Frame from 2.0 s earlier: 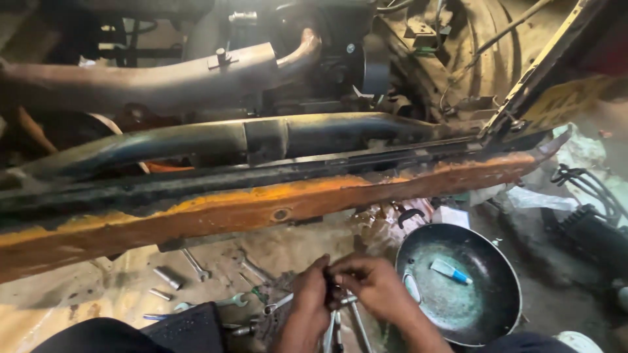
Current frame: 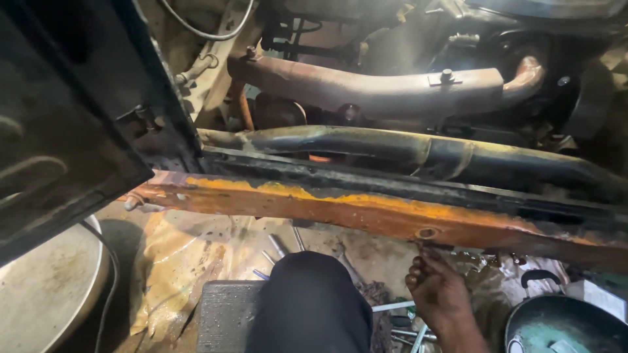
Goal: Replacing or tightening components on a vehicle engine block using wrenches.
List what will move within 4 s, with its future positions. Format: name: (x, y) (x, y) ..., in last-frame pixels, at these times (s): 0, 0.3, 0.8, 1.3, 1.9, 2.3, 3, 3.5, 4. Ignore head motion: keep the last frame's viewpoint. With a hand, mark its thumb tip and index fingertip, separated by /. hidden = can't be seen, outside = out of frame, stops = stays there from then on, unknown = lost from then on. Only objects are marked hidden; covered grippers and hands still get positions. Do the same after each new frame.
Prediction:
right hand: (427, 256)/(424, 249) (424, 258)/(420, 251) (420, 260)/(415, 252) (423, 246)/(413, 239) (432, 239)/(410, 227) (432, 243)/(415, 226) (429, 238)/(408, 225) (423, 246)/(412, 231) (431, 244)/(410, 230)

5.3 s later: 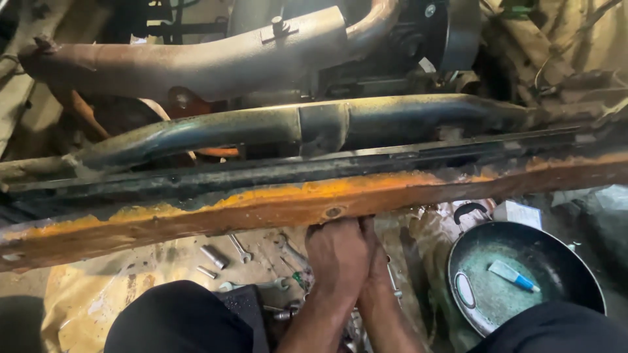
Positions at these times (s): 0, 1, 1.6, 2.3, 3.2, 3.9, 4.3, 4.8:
open-end wrench: (257, 285) (257, 285) (257, 285) (257, 285) (257, 285) hidden hidden (370, 292)
long ring wrench: hidden hidden hidden (375, 267) hidden (398, 266) (389, 273) (391, 296)
left hand: (369, 213)/(357, 221) (371, 213)/(358, 222) (370, 210)/(359, 215) (358, 246)/(352, 198) (332, 328)/(328, 325) (292, 282)/(291, 276) (291, 278)/(292, 276) (353, 249)/(339, 233)
right hand: (366, 213)/(345, 203) (367, 208)/(345, 202) (369, 212)/(349, 204) (328, 307)/(328, 301) (363, 265)/(359, 261) (386, 271)/(385, 279) (381, 279)/(380, 276) (371, 277)/(357, 280)

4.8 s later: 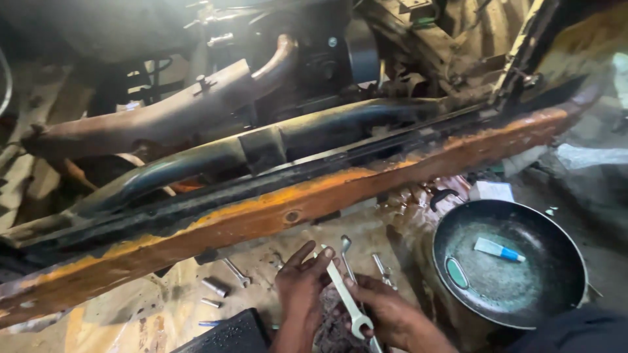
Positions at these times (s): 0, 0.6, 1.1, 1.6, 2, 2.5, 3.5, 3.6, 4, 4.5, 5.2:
open-end wrench: (344, 293) (336, 266) (326, 248) (319, 234) (317, 221) hidden hidden hidden hidden hidden hidden
long ring wrench: (359, 292) (374, 283) (368, 280) (356, 290) (353, 286) (343, 292) (331, 281) (349, 276) (364, 261) (349, 270) (325, 285)
left hand: (328, 257)/(316, 244) (334, 243)/(341, 248) (324, 219)/(326, 217) (319, 251)/(314, 213) (318, 235)/(316, 216) (315, 238)/(316, 231) (315, 244)/(314, 246) (314, 241)/(313, 243) (312, 237)/(314, 234) stops
right hand: (347, 280)/(337, 286) (355, 265)/(356, 267) (349, 264)/(349, 273) (348, 277)/(336, 268) (360, 292)/(332, 260) (335, 273)/(324, 266) (323, 268)/(312, 244) (333, 257)/(323, 248) (342, 245)/(332, 234) (316, 251)/(299, 236) (322, 266)/(315, 238)

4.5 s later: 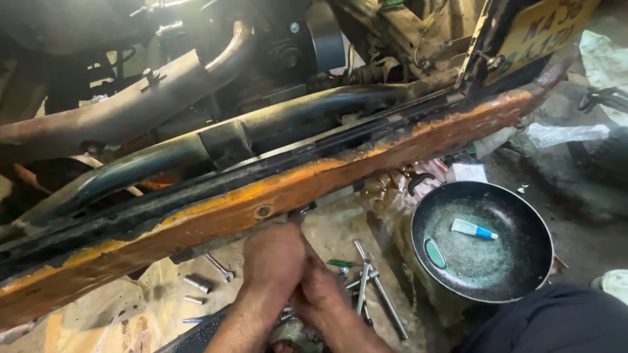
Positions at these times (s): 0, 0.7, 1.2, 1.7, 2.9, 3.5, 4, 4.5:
long ring wrench: (336, 263) (313, 280) (333, 274) (350, 220) (292, 277) (302, 228) (344, 223) (315, 270)
right hand: (300, 245)/(283, 231) (308, 260)/(300, 231) (320, 251)/(314, 228) (340, 225)/(338, 227) (291, 256)/(290, 231) (285, 253)/(284, 231) (341, 226)/(329, 223) (307, 248)/(310, 232)

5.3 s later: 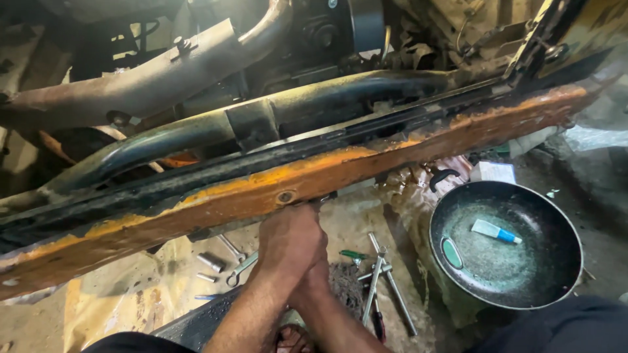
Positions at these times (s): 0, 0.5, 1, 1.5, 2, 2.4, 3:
long ring wrench: (255, 258) (245, 278) (315, 245) (381, 214) (315, 263) hidden hidden
right hand: (304, 232)/(293, 226) (304, 237)/(292, 224) (306, 237)/(298, 221) (357, 215)/(350, 218) (310, 237)/(306, 211) (300, 233)/(283, 226) (306, 232)/(301, 214)

